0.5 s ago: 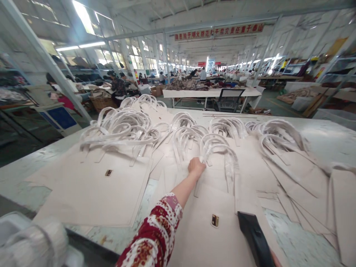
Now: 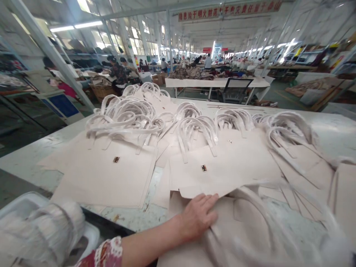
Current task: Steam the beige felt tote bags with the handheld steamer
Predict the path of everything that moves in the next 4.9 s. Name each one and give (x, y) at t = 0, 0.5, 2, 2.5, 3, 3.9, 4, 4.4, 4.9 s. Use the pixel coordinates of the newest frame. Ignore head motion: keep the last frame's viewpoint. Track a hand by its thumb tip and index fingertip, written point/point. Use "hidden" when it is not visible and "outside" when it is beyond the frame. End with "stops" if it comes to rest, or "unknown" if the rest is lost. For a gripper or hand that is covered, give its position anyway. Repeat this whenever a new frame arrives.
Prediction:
black handheld steamer with hose: hidden (256, 250) (266, 225) (255, 212) (241, 179) (236, 156) (232, 152) (237, 153) (219, 159)
bunch of beige felt tote bags: (217, 230) (211, 262) (213, 249) (207, 237) (200, 221) (201, 189) (201, 188) (204, 190) (200, 205)
left hand: (213, 217)/(213, 216) (213, 263)/(214, 261) (209, 245)/(205, 228) (204, 242)/(207, 230) (194, 198)/(200, 190) (200, 188)/(201, 176) (200, 188)/(201, 178) (200, 190)/(202, 180) (203, 206)/(203, 191)

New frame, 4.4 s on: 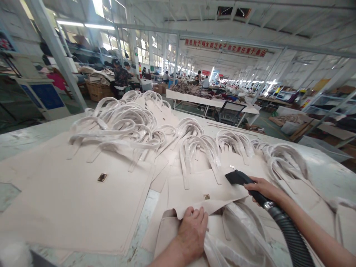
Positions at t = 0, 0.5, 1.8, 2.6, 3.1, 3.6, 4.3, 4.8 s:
black handheld steamer with hose: (248, 185) (233, 193) (196, 205) (243, 208) (294, 245) outside (275, 265) outside
bunch of beige felt tote bags: (211, 230) (209, 255) (197, 253) (201, 243) (201, 260) outside outside outside
left hand: (208, 230)/(209, 216) (213, 258)/(212, 233) (211, 254)/(209, 231) (183, 179)/(183, 173) (200, 193)/(204, 193) outside outside outside
right hand: (243, 184)/(239, 178) (231, 199)/(225, 180) (193, 213)/(189, 193) (242, 217)/(246, 198) outside/(302, 243) outside outside/(274, 247) outside

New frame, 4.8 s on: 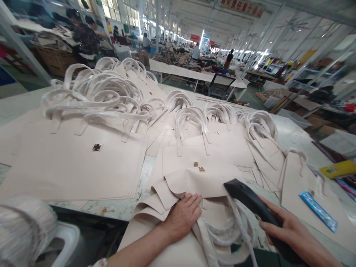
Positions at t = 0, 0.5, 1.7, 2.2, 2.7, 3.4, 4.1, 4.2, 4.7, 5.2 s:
black handheld steamer with hose: (253, 203) (206, 197) (169, 224) (187, 221) (220, 197) (250, 186) (248, 224) (245, 225) (233, 169) (258, 204)
bunch of beige felt tote bags: (186, 215) (176, 221) hidden (177, 247) (182, 220) (189, 213) (164, 212) (164, 211) (165, 210) (165, 203)
left hand: (197, 215)/(199, 212) (200, 225)/(201, 218) unknown
right hand: (261, 218)/(255, 194) (214, 213)/(200, 187) (185, 241)/(165, 226) (212, 233)/(184, 223) (231, 226)/(222, 187) (250, 192)/(249, 181) (257, 241)/(252, 215) (252, 240)/(248, 216) (232, 174)/(231, 165) (260, 216)/(260, 195)

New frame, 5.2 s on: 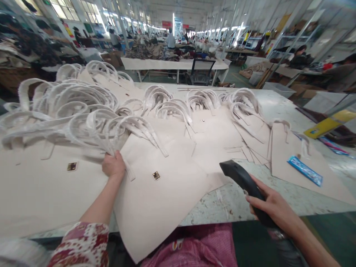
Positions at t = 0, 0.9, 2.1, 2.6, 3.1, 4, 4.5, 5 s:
black handheld steamer with hose: (245, 184) (206, 164) (208, 152) (238, 180) (233, 197) (252, 183) (215, 160) (212, 151)
bunch of beige felt tote bags: (161, 204) (160, 193) (160, 194) (158, 196) (157, 197) (158, 196) (157, 199) (159, 200)
right hand: (247, 195)/(247, 174) (207, 170)/(206, 155) (208, 159)/(209, 146) (241, 193)/(239, 172) (240, 212)/(232, 187) (253, 193)/(256, 178) (217, 167)/(214, 152) (212, 158)/(214, 146)

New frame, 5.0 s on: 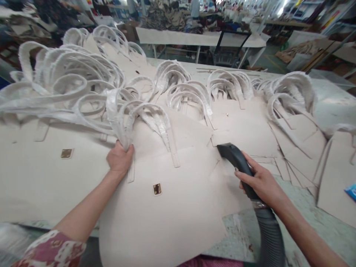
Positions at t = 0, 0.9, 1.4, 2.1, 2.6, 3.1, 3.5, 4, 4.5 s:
black handheld steamer with hose: (239, 163) (212, 163) (207, 149) (206, 157) (266, 237) outside outside (240, 258) (189, 263)
bunch of beige felt tote bags: (160, 205) (178, 221) (177, 223) (176, 226) (194, 173) (199, 175) (199, 187) (200, 192) (193, 194)
left hand: (132, 145)/(124, 145) (136, 162)/(132, 161) (136, 163)/(132, 161) (137, 165)/(138, 162) (139, 155)/(139, 157) (145, 156)/(141, 156) (140, 167)/(140, 161) (136, 204)/(141, 200) (148, 207)/(146, 203)
right hand: (239, 175)/(242, 155) (214, 175)/(210, 151) (205, 161)/(207, 139) (204, 173)/(210, 147) outside/(274, 219) outside outside/(238, 250) outside/(245, 240) outside/(188, 239)

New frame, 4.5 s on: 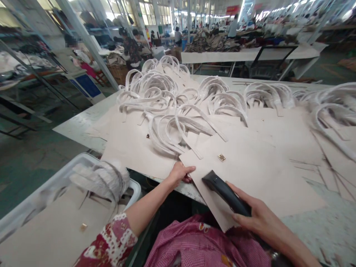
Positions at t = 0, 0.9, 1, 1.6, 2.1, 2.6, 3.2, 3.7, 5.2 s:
black handheld steamer with hose: (227, 194) (222, 189) (217, 188) (194, 184) (203, 182) (279, 245) outside (322, 253) (325, 186)
bunch of beige felt tote bags: (228, 167) (241, 160) (240, 159) (236, 160) (239, 159) (245, 163) (252, 162) (246, 158) (245, 159)
left hand: (194, 167)/(191, 167) (206, 166)/(218, 165) (205, 166)/(216, 164) (206, 163)/(214, 163) (206, 163)/(214, 163) (219, 194)/(237, 178) (232, 172)/(235, 174) (235, 153)/(233, 155) (232, 156)/(231, 157)
right hand: (239, 215)/(227, 183) (232, 207)/(219, 180) (227, 204)/(213, 177) (201, 202)/(194, 174) (208, 200)/(201, 173) outside/(279, 233) outside outside/(330, 246) (321, 191)/(330, 173)

